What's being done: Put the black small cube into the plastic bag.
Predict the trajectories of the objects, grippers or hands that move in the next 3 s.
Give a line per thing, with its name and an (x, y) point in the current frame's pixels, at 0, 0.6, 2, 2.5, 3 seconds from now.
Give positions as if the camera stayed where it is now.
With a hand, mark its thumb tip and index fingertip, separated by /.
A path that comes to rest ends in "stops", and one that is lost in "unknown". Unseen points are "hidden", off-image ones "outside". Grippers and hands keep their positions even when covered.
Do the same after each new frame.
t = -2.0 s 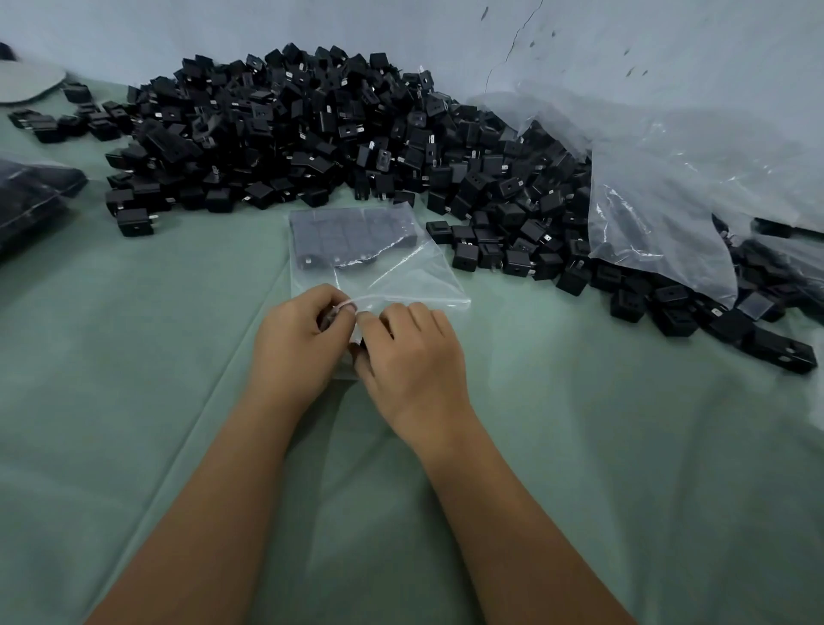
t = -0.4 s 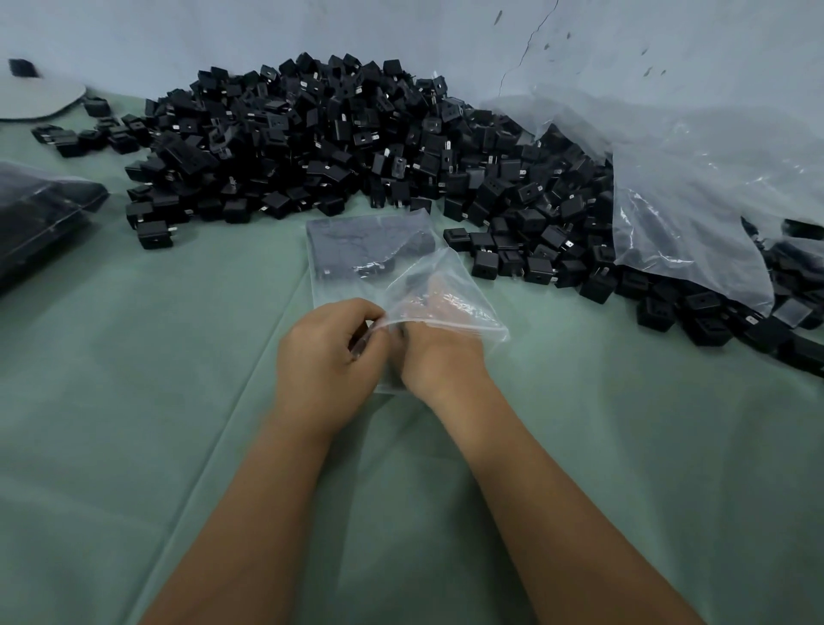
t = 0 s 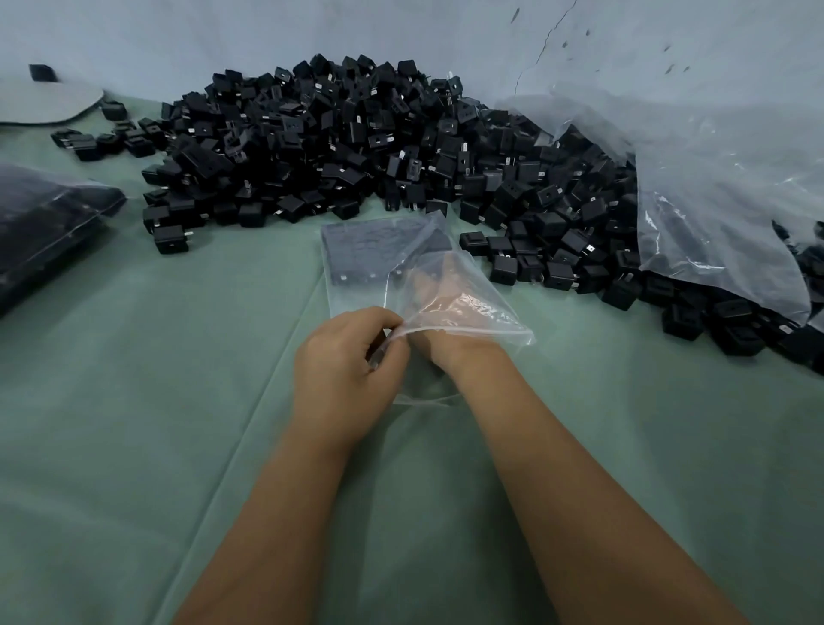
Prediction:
clear plastic zip bag: (409, 294) (410, 297) (416, 311) (414, 311) (411, 290)
small black charger cube: (505, 269) (505, 269) (506, 287) (573, 281) (416, 345)
left hand: (396, 331)/(399, 331) (392, 334)/(398, 331) (403, 335)/(393, 345) (400, 336)/(391, 356) (386, 323)/(383, 347)

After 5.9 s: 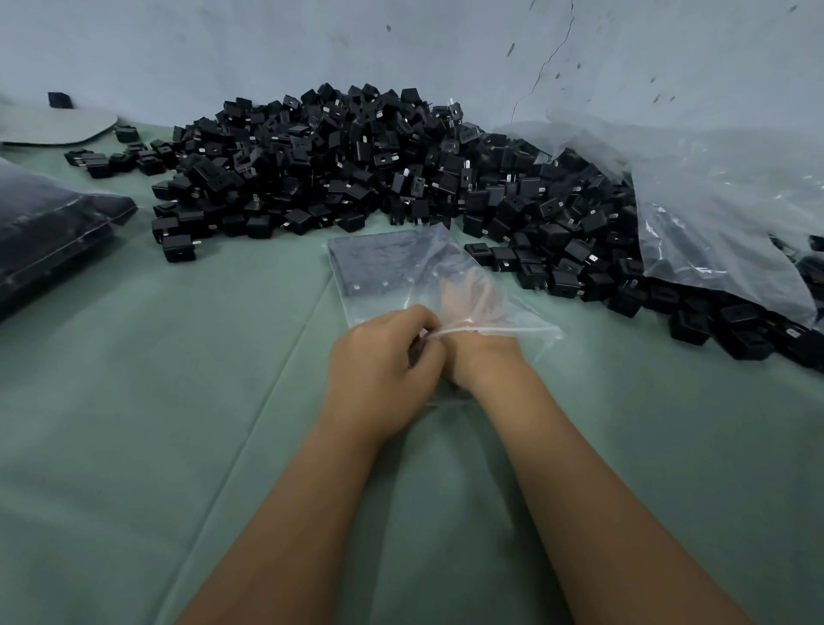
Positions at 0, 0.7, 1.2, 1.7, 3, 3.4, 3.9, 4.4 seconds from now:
clear plastic zip bag: (425, 294) (429, 309) (427, 312) (424, 289) (424, 312) (420, 312) (420, 307) (420, 323)
small black charger cube: (626, 300) (616, 296) (599, 282) (438, 342) (382, 338) (366, 334) hidden hidden
small black charger cube: (689, 327) (689, 327) (689, 327) (689, 327) (689, 327) (689, 327) (689, 327) (658, 301)
left hand: (433, 335)/(437, 334) (422, 336)/(405, 355) (423, 337)/(411, 353) (412, 305)/(417, 313) (333, 312)/(317, 287) (325, 313)/(339, 304) (376, 316)/(385, 304) (389, 319)/(402, 316)
right hand: (434, 327)/(436, 330) (591, 312)/(627, 290) (592, 287)/(619, 267) (443, 362)/(442, 324) (386, 356)/(365, 335) (365, 349)/(377, 360) (403, 376)/(422, 389) (658, 301)/(655, 295)

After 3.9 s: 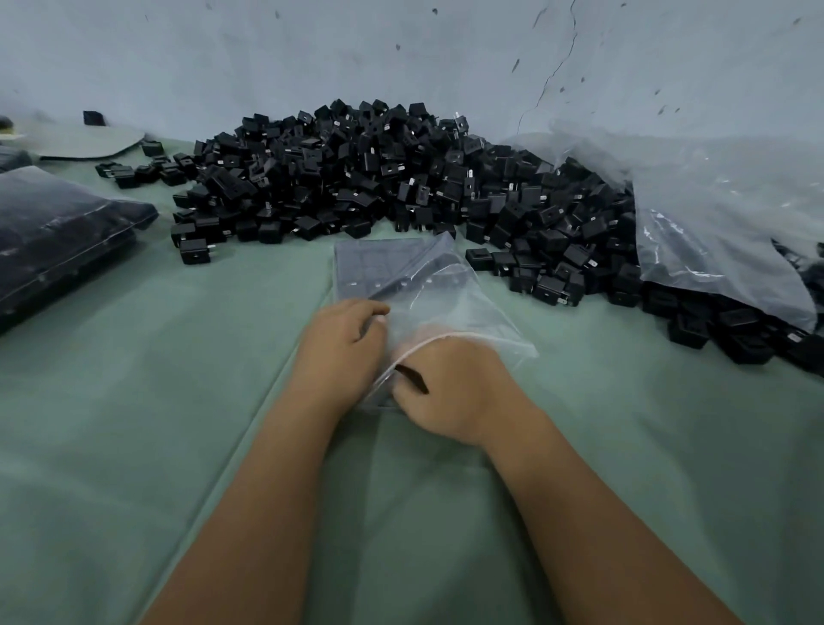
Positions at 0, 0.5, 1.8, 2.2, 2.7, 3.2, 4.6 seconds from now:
clear plastic zip bag: (418, 307) (417, 321) (421, 321) (422, 323) (420, 320) (403, 291) (414, 316)
small black charger cube: (689, 330) (655, 304) (584, 320) (567, 298) (542, 278) (381, 341) (406, 326)
left hand: (376, 315)/(385, 304) (388, 317)/(400, 314) (410, 335)/(423, 333) (402, 327)/(416, 332) (423, 367)/(429, 333) (361, 331)/(351, 355) (328, 321)/(329, 299)
right hand: (399, 370)/(416, 383) (651, 303)/(651, 297) (559, 318)/(601, 278) (553, 308)/(574, 283) (531, 294)/(552, 244) (382, 352)/(372, 325) (419, 353)/(415, 359)

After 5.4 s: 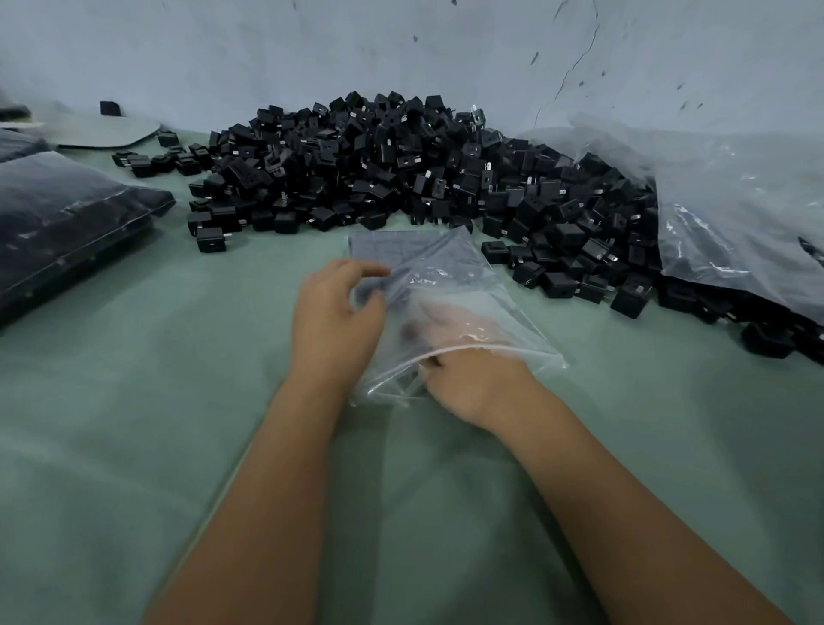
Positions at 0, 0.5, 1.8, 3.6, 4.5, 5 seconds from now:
clear plastic zip bag: (435, 307) (436, 314) (431, 285) (437, 284) (441, 309) (442, 309)
small black charger cube: (630, 300) (633, 290) (428, 348) hidden hidden hidden
small black charger cube: (527, 273) (527, 273) (527, 273) (527, 273) (552, 285) (587, 264)
left hand: (372, 294)/(387, 268) (411, 338)/(428, 324) (421, 309)/(424, 320) (439, 307)/(440, 311) (432, 324)/(418, 344) (431, 322)/(422, 341)
right hand: (414, 351)/(405, 340) (620, 293)/(642, 254) (443, 378)/(440, 332) (413, 356)/(409, 351) (541, 291)/(563, 254) (571, 270)/(597, 244)

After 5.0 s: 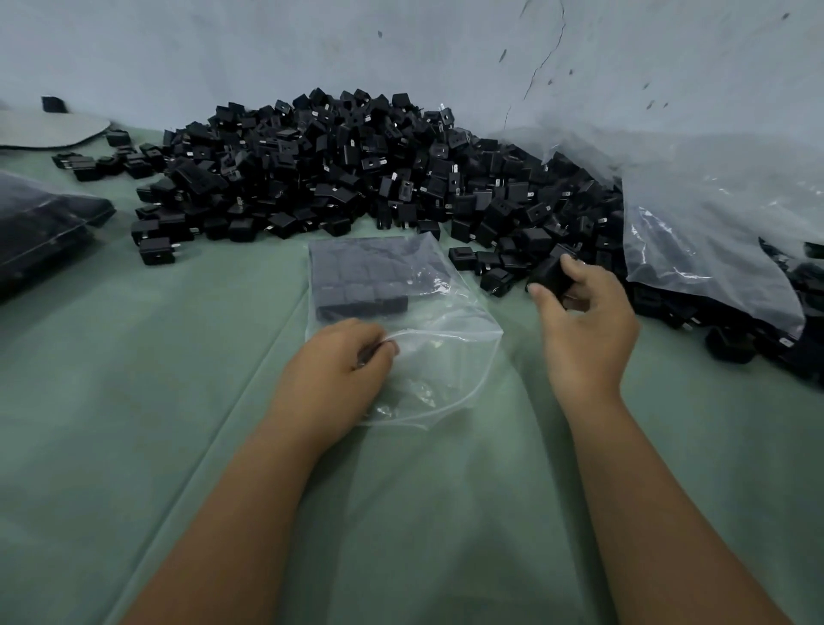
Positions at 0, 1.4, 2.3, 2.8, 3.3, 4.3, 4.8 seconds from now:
clear plastic zip bag: (402, 325) (396, 312) (396, 316) (392, 314) (399, 322) (410, 328) (388, 314)
small black charger cube: (551, 274) (429, 350) hidden hidden hidden hidden hidden
small black charger cube: (559, 297) (559, 297) (559, 297) (559, 297) (556, 302) (550, 311) (447, 316)
left hand: (390, 340)/(382, 359) (411, 342)/(416, 342) (421, 353)/(426, 354) (420, 351)/(426, 354) (414, 357)/(411, 381) (431, 368)/(422, 378) (422, 355)/(417, 378)
right hand: (535, 281)/(561, 254) (394, 374)/(391, 352) unknown

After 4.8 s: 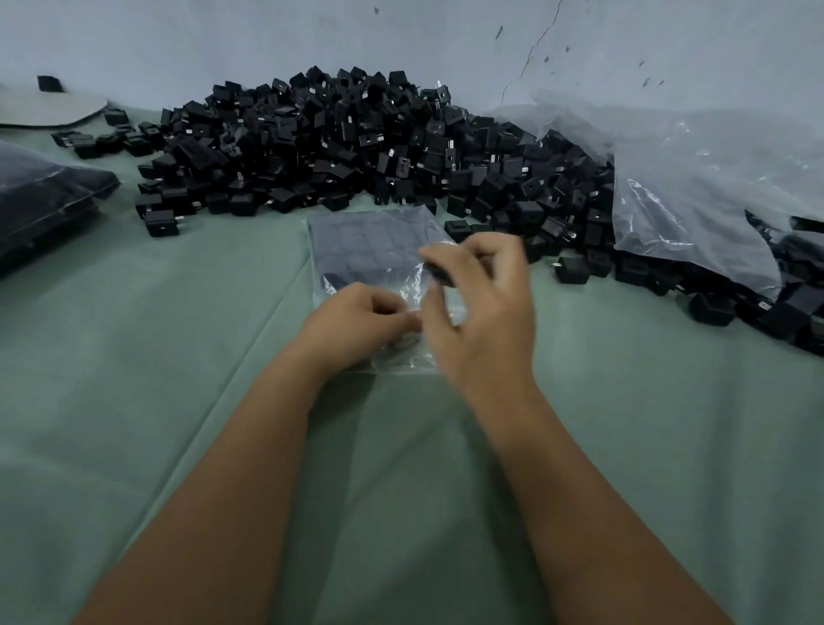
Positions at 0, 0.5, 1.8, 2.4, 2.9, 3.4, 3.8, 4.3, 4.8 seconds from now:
clear plastic zip bag: (386, 277) (395, 265) (402, 284) (404, 281) (400, 282) (405, 287) (394, 285) (380, 272) (380, 272)
small black charger cube: (440, 271) (423, 284) hidden hidden hidden hidden hidden hidden hidden
small black charger cube: (490, 251) (490, 251) (490, 251) (490, 251) (490, 251) (490, 251) (490, 251) (490, 251) (533, 266)
left hand: (418, 316)/(413, 338) (411, 275)/(415, 290) (397, 282)/(406, 260) (392, 285)/(407, 270) (387, 286)/(404, 277) (387, 305)/(400, 293) (376, 289)/(380, 277) (350, 292)/(349, 267) (361, 286)/(359, 276)
right hand: (438, 277)/(427, 247) (426, 329)/(413, 293) (430, 309)/(425, 323) (389, 306)/(405, 302) (400, 308)/(410, 292) (376, 343)/(397, 362) (418, 279)/(431, 269) (494, 257)/(491, 234) (512, 262)/(523, 249)

